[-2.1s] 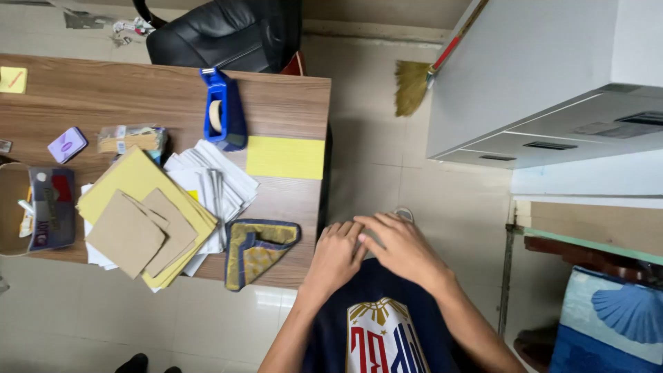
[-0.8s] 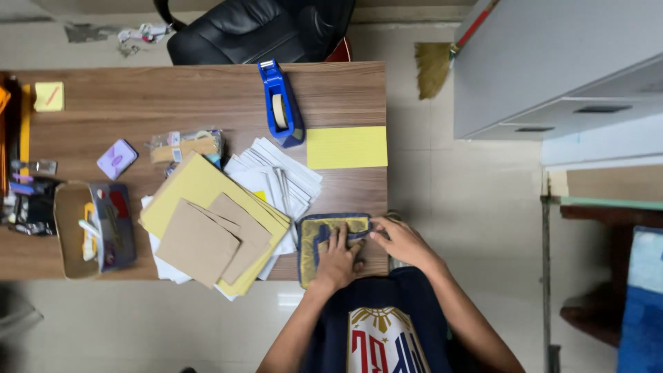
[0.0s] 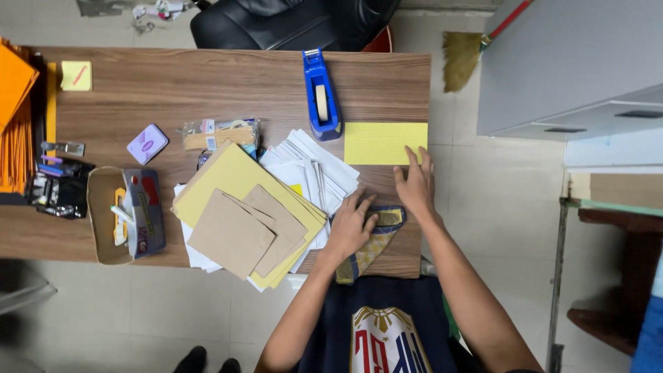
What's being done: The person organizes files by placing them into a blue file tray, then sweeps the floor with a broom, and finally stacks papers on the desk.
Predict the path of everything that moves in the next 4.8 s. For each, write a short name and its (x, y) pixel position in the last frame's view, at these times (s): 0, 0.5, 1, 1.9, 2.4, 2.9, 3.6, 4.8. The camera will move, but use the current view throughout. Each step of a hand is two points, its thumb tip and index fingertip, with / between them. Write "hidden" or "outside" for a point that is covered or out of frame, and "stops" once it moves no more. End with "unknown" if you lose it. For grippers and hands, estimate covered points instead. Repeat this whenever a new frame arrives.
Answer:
stack of yellow and brown envelopes: (249, 214) (249, 214) (253, 202) (251, 205) (256, 207) (249, 201) (267, 203) (372, 234)
left hand: (376, 217)/(372, 195) (282, 221)/(274, 204) (230, 230)/(191, 231) (210, 228)/(177, 219) (213, 228)/(180, 213) (201, 238)/(195, 218) (213, 254)/(209, 234) (349, 299)/(344, 277)
right hand: (396, 167)/(409, 148) (311, 211)/(310, 199) (272, 200)/(292, 174) (267, 204)/(284, 179) (259, 210)/(282, 187) (256, 219)/(276, 192) (262, 223)/(289, 187) (410, 287)/(454, 256)

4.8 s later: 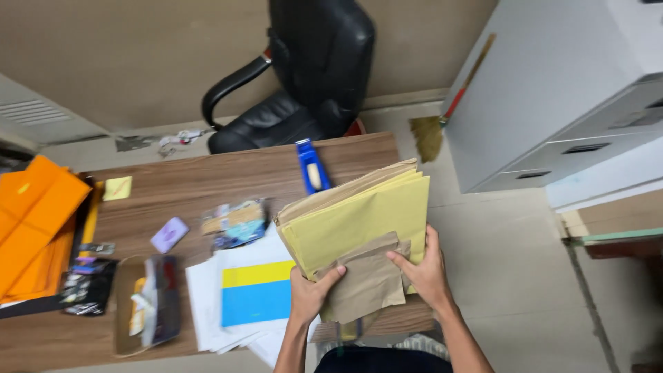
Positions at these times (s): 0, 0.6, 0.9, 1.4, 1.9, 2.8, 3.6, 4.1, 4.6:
stack of yellow and brown envelopes: (357, 238) (545, 224) (611, 162) outside outside outside outside outside outside
left hand: (340, 268)/(335, 258) (522, 250)/(511, 246) (581, 190)/(566, 188) outside outside outside outside outside outside
right hand: (390, 253)/(416, 221) (566, 246)/(596, 222) (623, 191)/(662, 168) outside outside outside outside outside outside

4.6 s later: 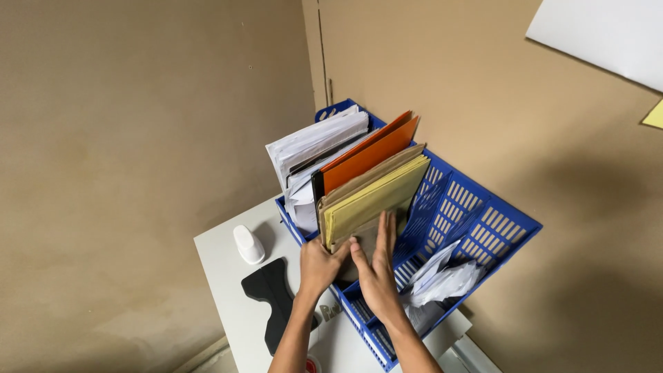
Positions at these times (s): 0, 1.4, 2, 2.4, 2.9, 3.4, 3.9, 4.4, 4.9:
left hand: (353, 240)/(344, 238) (375, 274)/(332, 261) (359, 281)/(323, 267) (342, 282)/(319, 271) (367, 312)/(341, 292) outside outside outside outside
right hand: (355, 242)/(385, 212) (457, 290)/(487, 261) (438, 297)/(463, 264) (424, 301)/(452, 269) (421, 329)/(449, 296) outside/(440, 366) outside outside outside

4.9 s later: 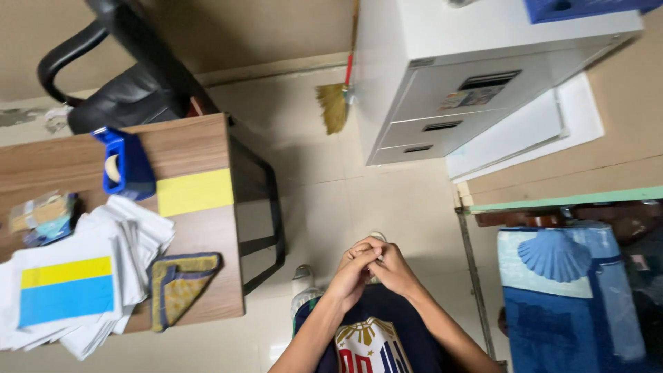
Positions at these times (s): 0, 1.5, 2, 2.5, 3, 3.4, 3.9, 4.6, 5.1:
straw broom with red and wooden handle: (347, 83) (347, 83) (347, 83) (347, 83) (338, 68) (338, 81) (321, 77) (212, 60) (210, 48)
black leather office chair: (135, 73) (135, 73) (135, 73) (135, 73) (135, 73) (135, 73) (135, 73) (120, 53) (139, 51)
left hand: (376, 249)/(373, 258) (262, 185)/(263, 199) (298, 83)/(312, 91) (307, 28)/(317, 32) (319, 24)/(327, 30) (320, 28)/(327, 33) (294, 31)/(300, 33) outside outside
right hand: (366, 259)/(357, 251) (279, 177)/(277, 183) (314, 72)/(315, 75) (336, 21)/(350, 12) (332, 14)/(343, 2) (332, 40)/(336, 40) (303, 39)/(308, 46) outside outside

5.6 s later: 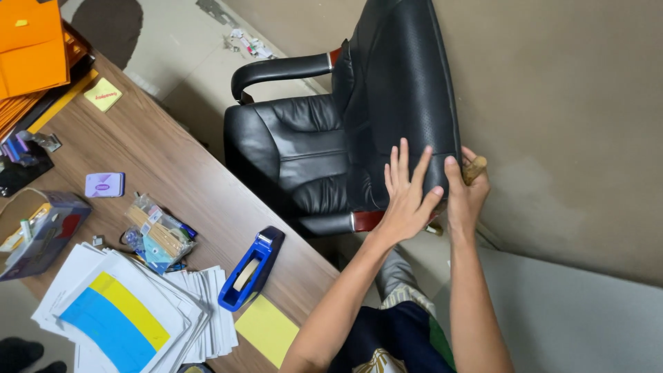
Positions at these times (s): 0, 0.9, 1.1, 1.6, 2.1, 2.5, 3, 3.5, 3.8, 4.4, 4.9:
straw broom with red and wooden handle: (456, 197) (448, 169) (455, 161) (455, 164) (377, 182) (332, 198) (325, 178) (352, 224) (395, 267) (451, 290) (420, 285)
black leather office chair: (352, 140) (322, 151) (323, 150) (329, 149) (280, 156) (220, 152) (256, 150) (210, 158) stops
left hand: (439, 190)/(426, 148) (340, 233)/(314, 216) (335, 240)/(316, 222) (340, 239)/(320, 223) (350, 236)/(342, 234) (326, 231)/(312, 225) (323, 229)/(308, 214) (371, 266)/(361, 237) (410, 306)/(416, 294) (436, 350)/(460, 339) (410, 355)/(418, 336)
right hand: (450, 158)/(459, 147) (414, 153)/(417, 138) (416, 151)/(416, 137) (411, 155)/(410, 140) (341, 181)/(347, 157) (262, 198)/(271, 164) (282, 186)/(295, 156) (366, 273)/(362, 259) (448, 353)/(426, 313) outside/(452, 362) (428, 353)/(430, 338)

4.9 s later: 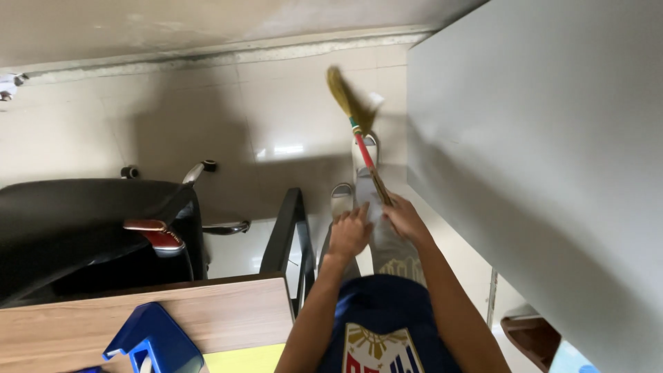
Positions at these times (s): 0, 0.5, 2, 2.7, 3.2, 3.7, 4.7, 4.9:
straw broom with red and wooden handle: (362, 145) (368, 144) (505, 285) (368, 231) (397, 275) (421, 270) (420, 310) (405, 283)
left hand: (372, 226)/(366, 202) (359, 238)/(356, 219) (441, 356)/(436, 336) (370, 325)/(369, 309) (391, 327)/(387, 313) (413, 338)/(409, 323) (412, 333)/(407, 319) (401, 316)/(398, 303)
right hand: (385, 208)/(382, 191) (372, 214)/(378, 199) (484, 347)/(498, 332) (379, 295)/(381, 278) outside/(439, 359) (443, 325)/(444, 314) outside outside/(447, 351)

